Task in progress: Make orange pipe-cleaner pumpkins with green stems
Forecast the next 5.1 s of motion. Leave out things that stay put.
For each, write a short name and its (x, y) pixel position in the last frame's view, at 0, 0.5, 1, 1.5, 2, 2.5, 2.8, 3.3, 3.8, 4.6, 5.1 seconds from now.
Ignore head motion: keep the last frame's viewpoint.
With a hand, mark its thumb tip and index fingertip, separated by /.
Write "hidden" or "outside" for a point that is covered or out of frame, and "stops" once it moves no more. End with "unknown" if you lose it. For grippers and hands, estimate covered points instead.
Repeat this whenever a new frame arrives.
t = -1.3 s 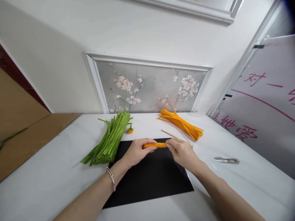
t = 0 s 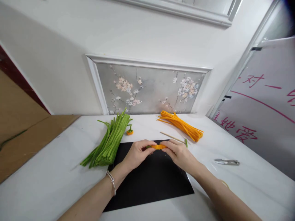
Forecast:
green pipe cleaner with orange coil: (158, 147) (158, 144) (158, 149) (163, 145) (163, 144) (160, 147) (167, 144) (165, 142) (161, 141) (160, 134) (158, 135)
left hand: (154, 149)/(158, 146) (150, 143)/(149, 143) (155, 149)/(153, 146) (154, 149)/(155, 148) (156, 145)/(159, 151) (159, 148)/(161, 155) (155, 146)/(157, 151) (157, 145)/(158, 151) (156, 144)/(152, 151) (153, 144)/(155, 144) (155, 148)/(155, 149)
right hand: (165, 148)/(159, 145) (161, 146)/(158, 141) (156, 150)/(155, 150) (163, 146)/(160, 143) (163, 147)/(161, 140) (162, 148)/(160, 147) (167, 145)/(163, 142) (169, 144)/(164, 140) (167, 142)/(164, 146) (169, 141)/(169, 132) (170, 145)/(166, 146)

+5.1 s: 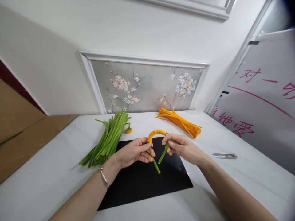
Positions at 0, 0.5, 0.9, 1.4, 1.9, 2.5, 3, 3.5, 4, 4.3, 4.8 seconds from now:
left hand: (153, 145)/(153, 147) (156, 153)/(157, 144) (156, 150)/(155, 147) (154, 140)/(157, 149) (153, 140)/(154, 143) (153, 138)/(154, 142) (154, 140)/(153, 146) (155, 136)/(155, 141) (158, 137)/(159, 141) (157, 135)/(159, 139) (158, 137)/(161, 141)
right hand: (168, 142)/(164, 143) (163, 147)/(161, 151) (165, 151)/(159, 152) (159, 154)/(158, 157) (162, 151)/(158, 151) (168, 149)/(156, 149) (166, 146)/(160, 149) (162, 152)/(157, 152) (161, 150)/(159, 154) (161, 151)/(158, 153) (160, 150)/(156, 151)

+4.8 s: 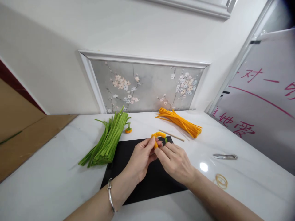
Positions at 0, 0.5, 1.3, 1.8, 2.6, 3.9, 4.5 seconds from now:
green pipe cleaner with orange coil: (156, 136) (153, 133) (155, 138) (151, 140) (158, 140) stops
left hand: (158, 137)/(161, 141) (152, 135)/(156, 139) (154, 134)/(159, 136) (151, 136)/(154, 140) (158, 139)/(157, 135) (158, 139)/(158, 138) (158, 137)/(160, 136)
right hand: (159, 151)/(155, 151) (162, 147)/(158, 146) (159, 153)/(157, 156) (161, 153)/(157, 156) (158, 156)/(157, 160) (159, 158)/(156, 158) (159, 157)/(156, 158)

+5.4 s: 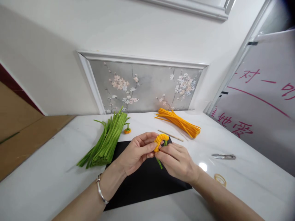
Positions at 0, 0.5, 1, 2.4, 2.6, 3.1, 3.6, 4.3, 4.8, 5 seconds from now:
left hand: (158, 145)/(158, 136) (161, 147)/(156, 141) (155, 139)/(154, 139) (156, 140)/(153, 136) (159, 141)/(154, 136) (154, 139)/(151, 134) (157, 141)/(154, 139) (154, 139)/(152, 141) (154, 137)/(152, 139) (156, 139)/(155, 134)
right hand: (160, 156)/(155, 156) (161, 156)/(155, 156) (160, 154)/(155, 155) (163, 149)/(157, 148) (163, 149)/(158, 149) (162, 152)/(158, 155) (157, 158)/(155, 160) (158, 154)/(155, 155) (162, 149)/(156, 144) (168, 139)/(162, 137)

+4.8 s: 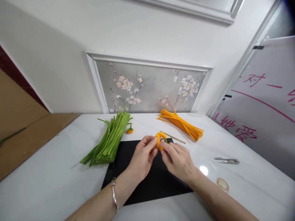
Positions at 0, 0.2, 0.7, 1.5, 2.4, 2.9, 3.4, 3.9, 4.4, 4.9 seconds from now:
left hand: (158, 138)/(156, 139) (159, 140)/(159, 134) (160, 139)/(160, 137) (163, 144)/(164, 141) (161, 144)/(163, 141) (159, 142)/(160, 138) (160, 143)/(160, 136) (159, 142)/(160, 139) (158, 141)/(162, 139) (161, 143)/(160, 140)
right hand: (165, 150)/(159, 145) (172, 140)/(166, 138) (171, 140)/(169, 138) (174, 140)/(169, 141) (172, 142)/(169, 145) (169, 142)/(168, 141) (168, 144)/(168, 145) (172, 141)/(166, 140) (171, 141)/(164, 138) (170, 141)/(165, 144)

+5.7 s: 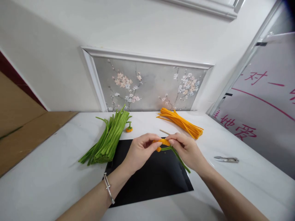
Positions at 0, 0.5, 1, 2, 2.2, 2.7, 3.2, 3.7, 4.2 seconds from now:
green pipe cleaner with orange coil: (162, 142) (158, 145) (158, 143) (158, 142) (159, 141) (159, 141) (161, 139) (166, 145) (165, 148)
left hand: (161, 143)/(162, 142) (164, 149)/(166, 144) (165, 149)/(166, 138) (166, 145)/(166, 143) (168, 145)/(169, 143) (166, 146)/(166, 140) (163, 141)/(160, 138) (170, 148)/(168, 146) (166, 144)/(167, 146)
right hand: (169, 141)/(164, 142) (167, 147)/(167, 140) (168, 146)/(167, 143) (170, 146)/(171, 141) (169, 146)/(170, 144) (172, 145)/(170, 141) (175, 139)/(171, 139) (173, 141)/(170, 142) (172, 143)/(169, 144)

